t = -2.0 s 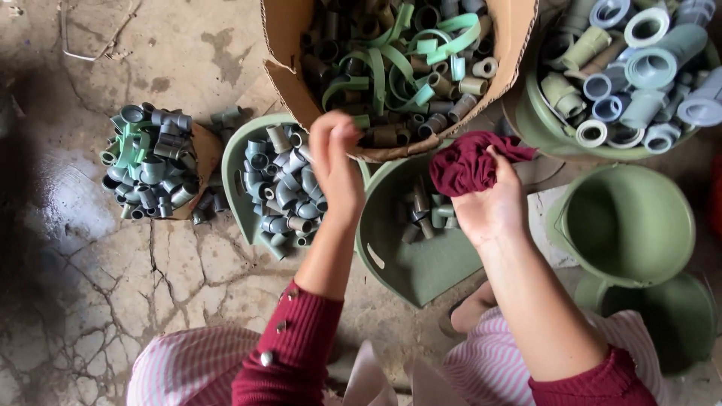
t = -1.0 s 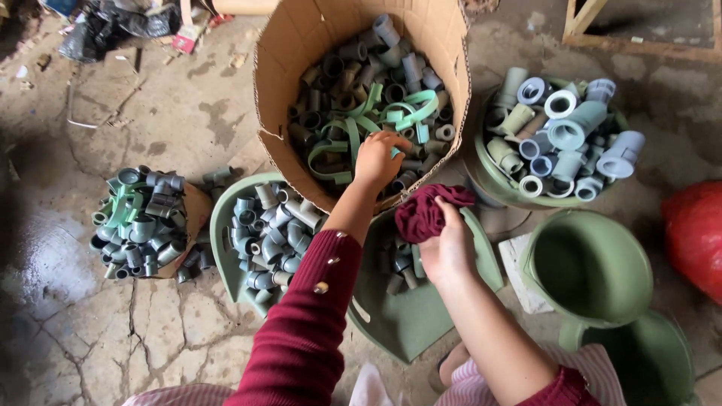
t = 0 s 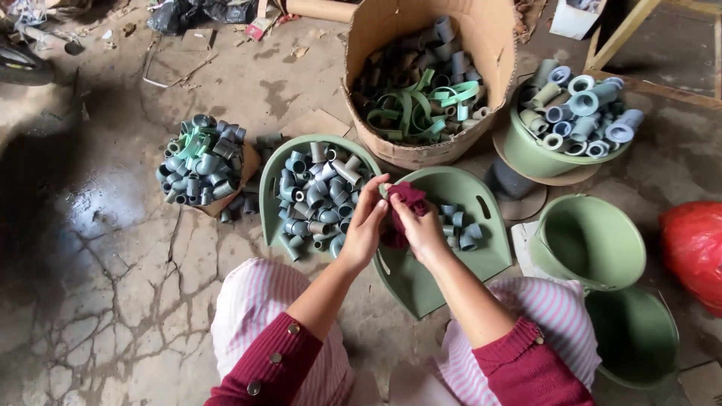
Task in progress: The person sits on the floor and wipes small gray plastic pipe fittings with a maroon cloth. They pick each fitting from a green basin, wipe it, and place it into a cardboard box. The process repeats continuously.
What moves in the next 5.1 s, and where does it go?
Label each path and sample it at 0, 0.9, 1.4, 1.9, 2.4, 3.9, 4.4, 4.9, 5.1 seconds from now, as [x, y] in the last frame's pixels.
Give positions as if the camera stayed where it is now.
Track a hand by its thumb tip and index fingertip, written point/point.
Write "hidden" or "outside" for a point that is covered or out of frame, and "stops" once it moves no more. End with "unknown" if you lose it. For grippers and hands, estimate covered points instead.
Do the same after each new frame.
maroon cloth: [404, 206] [365, 187] [363, 180] [356, 184] [373, 189] [398, 184] [374, 195] [373, 189] [370, 199]
small gray-green pipe fitting: [385, 192] [351, 198] [350, 196] [342, 176] [360, 182] [383, 206] [366, 193] stops
left hand: [385, 203]/[389, 175] [342, 186]/[348, 180] [337, 180]/[345, 174] [336, 180]/[337, 169] [353, 181]/[360, 166] [374, 200]/[389, 215] [359, 177]/[366, 182] [357, 178]/[368, 190] [352, 185]/[362, 195]
right hand: [389, 195]/[388, 197] [356, 184]/[362, 174] [355, 177]/[357, 171] [351, 178]/[350, 163] [370, 181]/[369, 172] [394, 176]/[396, 173] [362, 208]/[371, 187] [367, 210]/[376, 186] [368, 214]/[368, 198]

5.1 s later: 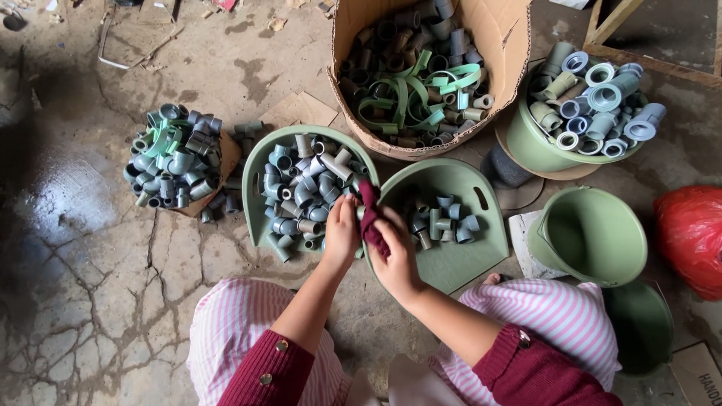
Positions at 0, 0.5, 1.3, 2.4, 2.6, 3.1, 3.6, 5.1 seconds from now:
maroon cloth: [371, 219] [401, 240] [462, 253] [545, 156] [532, 156] [489, 163] [493, 149] [531, 154]
small gray-green pipe fitting: [360, 211] [388, 230] [455, 227] hidden hidden hidden hidden hidden
left hand: [348, 196]/[360, 207] [384, 229]/[383, 222] [469, 242]/[464, 220] [390, 179]/[389, 172] [399, 111]/[402, 107] [443, 70]/[436, 67] [459, 57]/[451, 41] [446, 92]/[446, 94]
right hand: [370, 236]/[369, 219] [392, 232]/[394, 234] [468, 219]/[457, 227] [566, 130]/[558, 137] [552, 129]/[543, 132] [505, 141]/[486, 141] [510, 131]/[490, 130] [561, 145]/[539, 133]

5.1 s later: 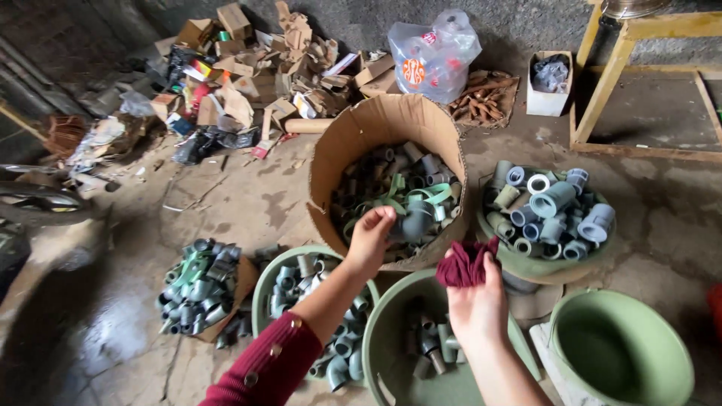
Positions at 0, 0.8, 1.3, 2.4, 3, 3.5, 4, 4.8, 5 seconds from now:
maroon cloth: [465, 265] [334, 328] [333, 310] [303, 338] [342, 337] [327, 362] [358, 319] [333, 323] [338, 328]
large gray pipe elbow: [413, 222] [319, 343] [313, 307] [295, 313] [322, 371] [307, 364] [331, 308] [309, 328] [308, 335]
left hand: [393, 214]/[393, 215] [303, 337]/[314, 319] [326, 328]/[313, 314] [297, 329]/[299, 317] outside/[313, 356] [292, 331]/[318, 323] [333, 354]/[320, 311] [298, 334]/[321, 321] [297, 341]/[314, 330]
right hand: [487, 256]/[471, 244] [343, 337]/[329, 310] [321, 328]/[337, 305] [298, 350]/[290, 332] [325, 334]/[323, 329] [311, 393]/[300, 320] [338, 319]/[354, 289] [313, 337]/[322, 291] [321, 337]/[325, 310]

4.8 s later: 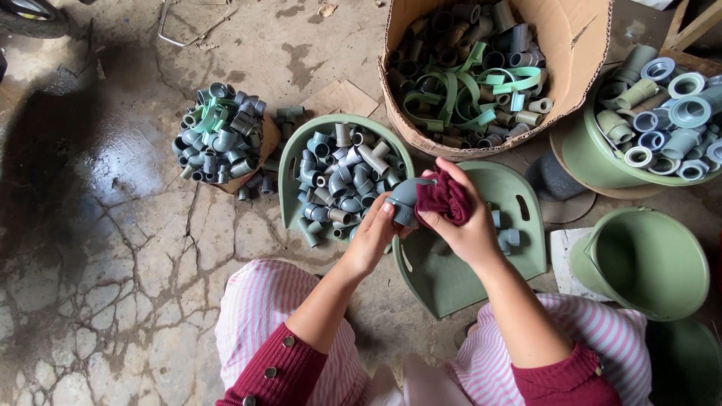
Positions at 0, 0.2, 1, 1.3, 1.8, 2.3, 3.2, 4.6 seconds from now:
maroon cloth: [443, 200] [442, 205] [436, 202] [425, 218] [419, 236] [424, 196] [428, 195] [442, 205]
large gray pipe elbow: [406, 200] [403, 206] [413, 235] [396, 218] [395, 194] [415, 179] [400, 203] [414, 208]
left hand: [388, 204]/[411, 196] [391, 211]/[405, 203] [385, 222]/[395, 208] [393, 211]/[391, 202] [375, 189]/[375, 189] [415, 210]/[403, 176] [399, 214]/[417, 207] [407, 219]/[428, 217]
right hand: [417, 210]/[436, 163] [419, 211]/[429, 185] [411, 203]/[414, 188] [409, 214]/[407, 197] [405, 240]/[397, 224] [416, 210]/[423, 191] [422, 194]/[434, 181] [437, 202]/[450, 193]

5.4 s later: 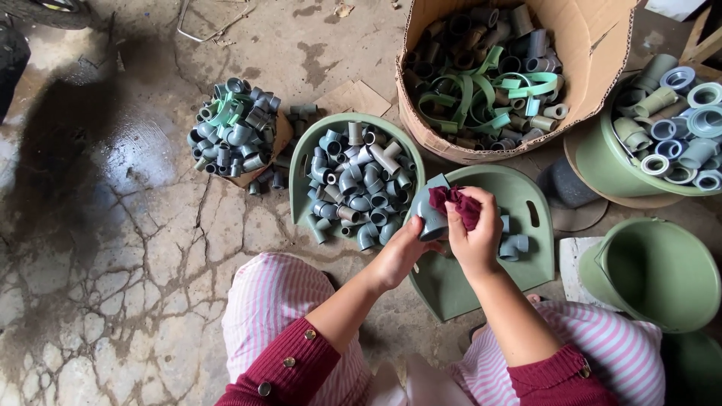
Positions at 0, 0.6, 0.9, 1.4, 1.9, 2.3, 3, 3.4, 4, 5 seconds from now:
maroon cloth: [456, 205] [456, 206] [456, 205] [456, 211] [463, 203] [463, 201] [470, 206] [445, 221] [438, 225] [477, 195]
large gray pipe elbow: [428, 208] [431, 206] [428, 205] [433, 205] [437, 212] [448, 227] [439, 171] [419, 180] [403, 185] [421, 189]
left hand: [418, 214]/[446, 218] [424, 222]/[441, 212] [421, 219]/[439, 211] [436, 225]/[445, 209] [448, 242]/[435, 220] [437, 244]/[436, 211] [430, 219]/[431, 190] [429, 205]/[431, 187] [415, 199]/[425, 202] [433, 204]/[421, 201]
right hand: [450, 201]/[464, 192] [456, 212]/[465, 195] [453, 206]/[465, 192] [447, 207]/[463, 197] [451, 199]/[468, 192] [451, 204]/[462, 196] [464, 195]/[479, 187] [435, 213]/[442, 209] [427, 223]/[430, 213] [465, 206]/[517, 169]

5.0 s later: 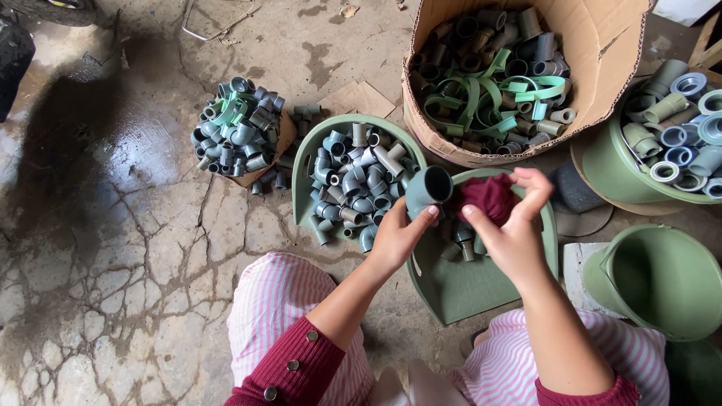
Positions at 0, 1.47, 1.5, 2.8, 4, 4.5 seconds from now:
maroon cloth: [484, 198] [454, 221] [453, 221] [454, 239] [471, 215] [472, 262]
large gray pipe elbow: [426, 192] [422, 215] [422, 215] [426, 217] [437, 220] [445, 224]
left hand: [438, 206]/[426, 204] [424, 210]/[415, 222] [421, 209]/[413, 223] [429, 237]/[415, 193] [433, 196]/[441, 222] [445, 243]/[441, 196]
right hand: [472, 209]/[524, 173] [456, 233]/[449, 223] [454, 233]/[449, 223] [461, 224]/[453, 226] [467, 234]/[459, 223] [474, 230]/[470, 230]

